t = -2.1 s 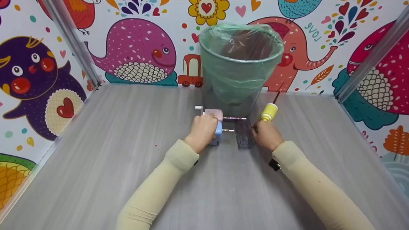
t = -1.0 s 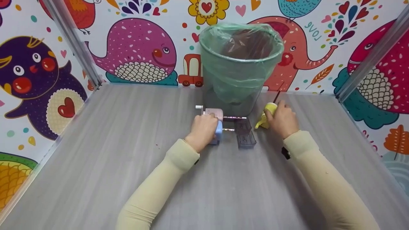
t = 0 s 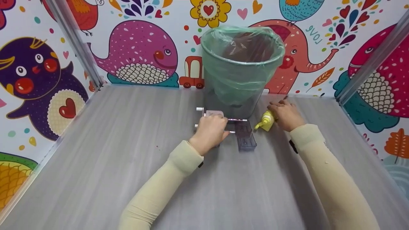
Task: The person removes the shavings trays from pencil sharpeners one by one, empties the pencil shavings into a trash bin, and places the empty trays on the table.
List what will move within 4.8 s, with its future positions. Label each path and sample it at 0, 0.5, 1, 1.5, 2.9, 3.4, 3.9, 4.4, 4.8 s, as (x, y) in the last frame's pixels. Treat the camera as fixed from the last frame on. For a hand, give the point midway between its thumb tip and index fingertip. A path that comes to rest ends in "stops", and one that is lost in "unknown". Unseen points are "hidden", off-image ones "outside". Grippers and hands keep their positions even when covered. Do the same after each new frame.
yellow pencil sharpener with pencil: (268, 120) (273, 121) (263, 119) (253, 124) (224, 147) (220, 146) (215, 147) stops
left hand: (226, 131) (232, 127) (232, 128) (231, 127) (223, 148) (217, 147) (213, 148) (210, 148) (209, 148)
right hand: (270, 118) (276, 122) (268, 122) (255, 126) (227, 149) (229, 149) stops

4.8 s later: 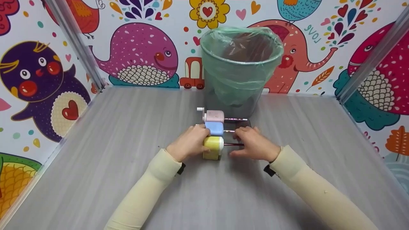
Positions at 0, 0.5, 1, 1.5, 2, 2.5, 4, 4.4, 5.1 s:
translucent yellow shavings tray: hidden hidden (221, 154) (220, 155) (220, 155) (220, 155) (221, 155) (223, 155) (230, 157)
right hand: (231, 151) (234, 153) (223, 161) (218, 159) (216, 161) (216, 158) (221, 156) (223, 155) (236, 160)

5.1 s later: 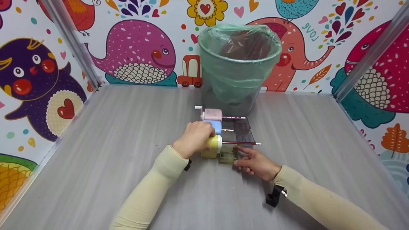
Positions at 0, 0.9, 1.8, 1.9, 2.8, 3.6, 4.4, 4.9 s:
translucent yellow shavings tray: (228, 155) (229, 163) (246, 106) (251, 95) (268, 44) (256, 47) stops
right hand: (234, 158) (234, 165) (252, 108) (255, 98) (266, 45) (256, 54) stops

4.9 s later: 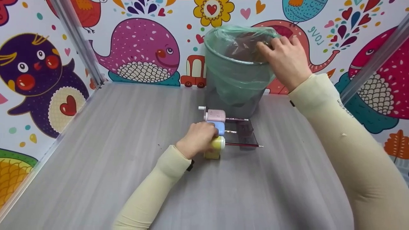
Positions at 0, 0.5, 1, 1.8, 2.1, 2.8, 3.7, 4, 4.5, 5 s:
translucent yellow shavings tray: (263, 50) (265, 50) (268, 49) (261, 115) (250, 142) (252, 163) (249, 158) stops
right hand: (265, 55) (267, 54) (273, 49) (264, 123) (256, 154) (256, 173) (251, 170) stops

